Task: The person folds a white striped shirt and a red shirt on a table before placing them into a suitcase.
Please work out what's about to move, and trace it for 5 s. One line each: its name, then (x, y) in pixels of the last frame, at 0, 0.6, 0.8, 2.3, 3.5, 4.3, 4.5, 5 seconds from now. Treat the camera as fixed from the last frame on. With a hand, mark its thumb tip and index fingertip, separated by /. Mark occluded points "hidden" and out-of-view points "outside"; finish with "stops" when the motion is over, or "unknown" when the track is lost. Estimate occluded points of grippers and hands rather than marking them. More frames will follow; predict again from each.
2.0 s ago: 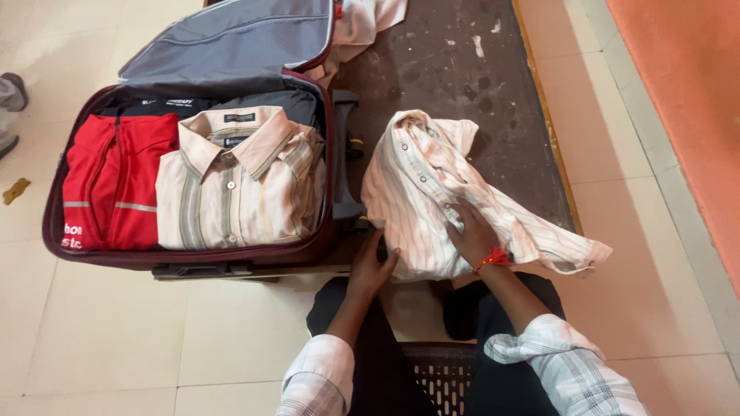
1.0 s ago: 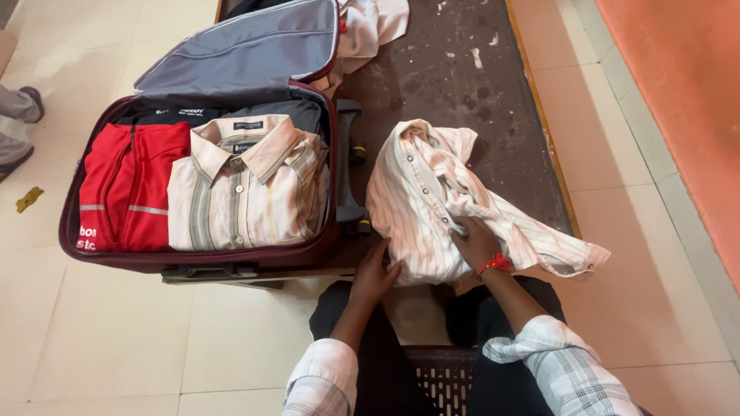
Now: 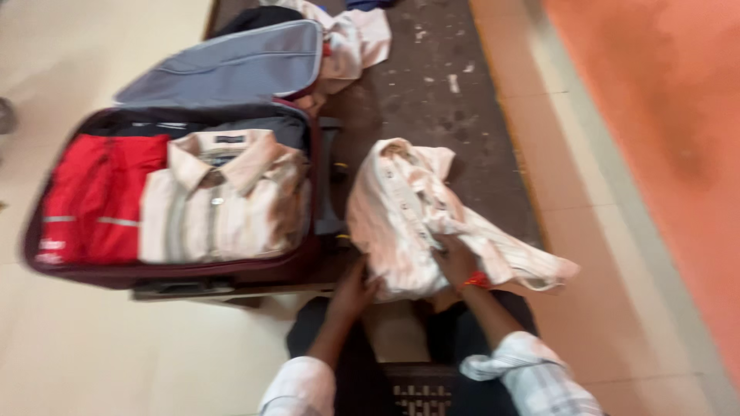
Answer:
white shirt with pink stripes: (421, 222) (417, 224) (421, 227) (417, 226) (418, 221) (423, 226) (429, 232) (434, 246)
left hand: (380, 279)/(365, 253) (380, 283)/(366, 257) (381, 283)/(367, 257) (370, 287)/(365, 260) (386, 197)/(412, 193) (397, 243)/(365, 217) (406, 229)/(381, 213) (371, 254)/(375, 250)
right hand: (431, 249)/(434, 236) (432, 252)/(434, 239) (432, 253)/(434, 241) (449, 229)/(453, 228) (454, 188)/(446, 184) (455, 208)/(446, 202) (454, 234)/(446, 220) (505, 245)/(515, 241)

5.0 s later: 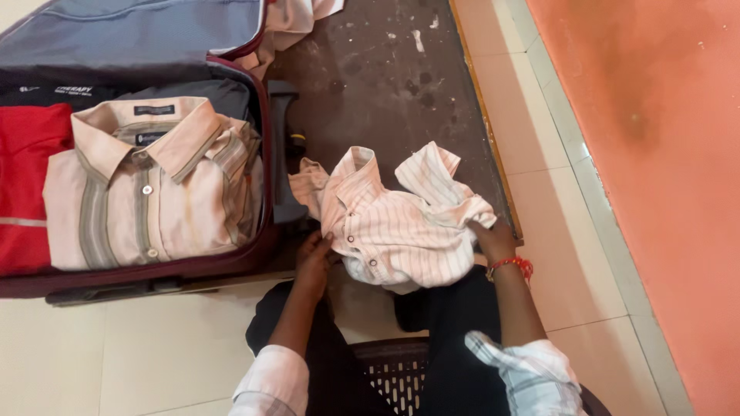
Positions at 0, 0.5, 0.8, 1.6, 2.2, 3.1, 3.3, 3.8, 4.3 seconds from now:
left hand: (333, 236)/(336, 231) (347, 252)/(351, 239) (354, 252)/(356, 246) (352, 254)/(352, 256) (352, 254)/(348, 262) (353, 254)/(353, 253) (349, 250)/(350, 249) (351, 248)/(349, 249) (339, 244)/(340, 238)
right hand: (469, 220)/(478, 215) (390, 216)/(393, 208) (366, 238)/(369, 230) (359, 248)/(368, 242) (363, 247)/(367, 243) (359, 247)/(362, 245) (357, 239)/(358, 241) (356, 241)/(359, 240) (361, 233)/(367, 237)

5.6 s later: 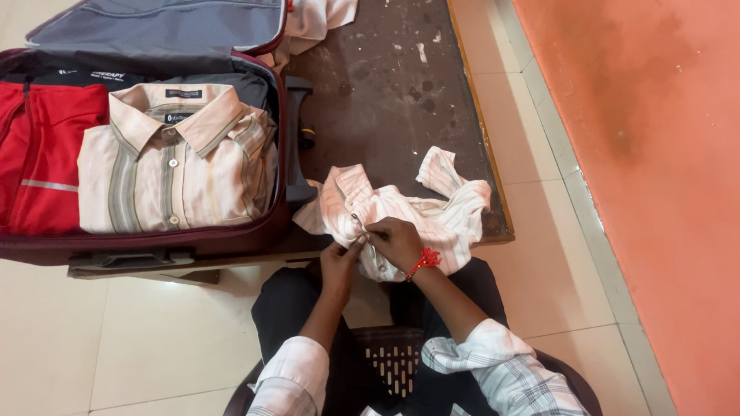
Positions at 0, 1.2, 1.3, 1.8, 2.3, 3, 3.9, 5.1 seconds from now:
white shirt with pink stripes: (402, 213) (397, 210) (397, 209) (398, 206) (387, 217) (394, 207) stops
left hand: (364, 241)/(365, 239) (364, 233)/(365, 236) (364, 231)/(362, 236) (359, 227)/(355, 224) (346, 216)/(350, 219) (344, 210)/(346, 206) (368, 224)/(357, 237) (369, 226)/(366, 237)
right hand: (369, 238)/(369, 228) (371, 235)/(370, 236) (372, 231)/(372, 233) (375, 216)/(375, 223) (398, 201)/(395, 195) (380, 231)/(382, 229) (373, 222)/(381, 222) (378, 220)/(379, 222)

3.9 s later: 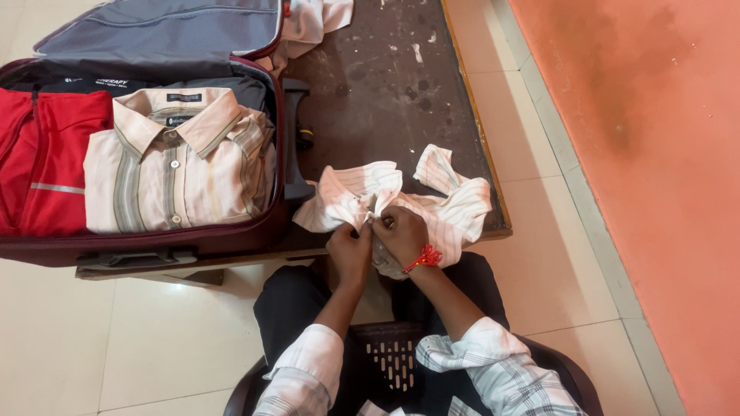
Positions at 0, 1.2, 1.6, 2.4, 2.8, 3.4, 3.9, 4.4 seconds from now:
left hand: (369, 221)/(359, 235) (371, 223)/(368, 235) (352, 211)/(355, 211) (358, 210)/(352, 204) (381, 224)/(375, 234) (368, 218)/(367, 235) (375, 221)/(367, 234) (364, 216)/(357, 230)
right hand: (374, 219)/(382, 219) (380, 218)/(380, 220) (408, 196)/(405, 195) (387, 213)/(389, 203) (387, 213)/(386, 205) (375, 220)/(382, 208) (383, 210)/(385, 205) (375, 214)/(381, 212)

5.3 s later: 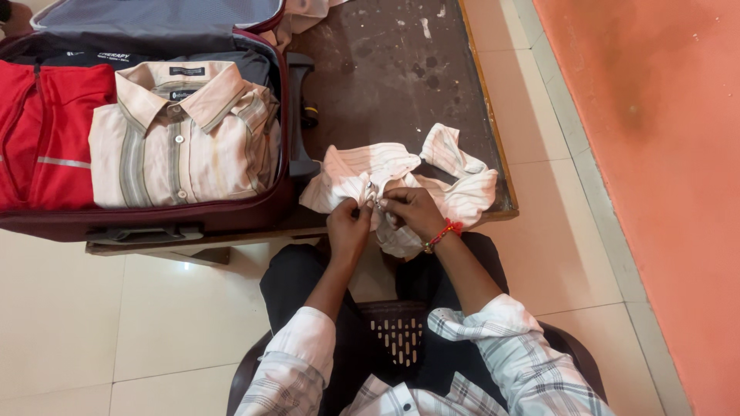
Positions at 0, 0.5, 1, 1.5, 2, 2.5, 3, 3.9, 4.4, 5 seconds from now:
left hand: (370, 202)/(361, 215) (377, 205)/(367, 217) (355, 195)/(351, 196) (351, 189)/(354, 187) (349, 187)/(352, 185) (348, 185)/(345, 186) (358, 197)/(335, 204) (378, 193)/(375, 190) (383, 197)/(378, 196) (381, 199)/(376, 193)
right hand: (383, 202)/(380, 204) (384, 197)/(383, 195) (421, 170)/(422, 168) (414, 173)/(424, 160) (381, 212)/(397, 207) (398, 196)/(399, 189) (402, 190)/(405, 182) (398, 190)/(400, 184) (392, 192)/(395, 187) (392, 198)/(387, 197)

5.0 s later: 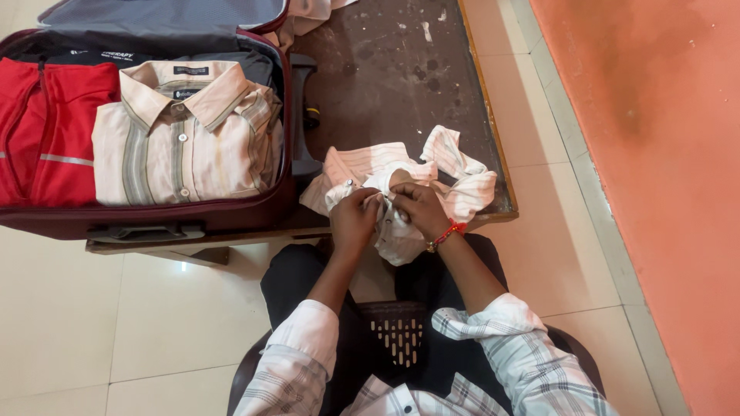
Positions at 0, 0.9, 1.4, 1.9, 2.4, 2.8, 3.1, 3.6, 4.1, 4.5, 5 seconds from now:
white shirt with pink stripes: (393, 183) (391, 180) (397, 188) (399, 192) (401, 188) (397, 182) (392, 193) (391, 199) (392, 200) (386, 191) (389, 190)
left hand: (382, 197)/(377, 192) (380, 204)/(374, 196) (360, 203)/(359, 201) (353, 196)/(353, 192) (348, 188)/(350, 186) (337, 182)/(337, 178) (340, 182)/(339, 177) (381, 191)/(376, 188) stops
right hand: (392, 197)/(387, 196) (387, 196)/(386, 196) (417, 190)/(415, 190) (430, 176)/(431, 164) (371, 225)/(390, 215) (385, 207)/(388, 200) (401, 187)/(397, 184) (390, 189)/(389, 187) (391, 187)/(394, 181) (385, 191)/(394, 188) (386, 196)/(386, 195)

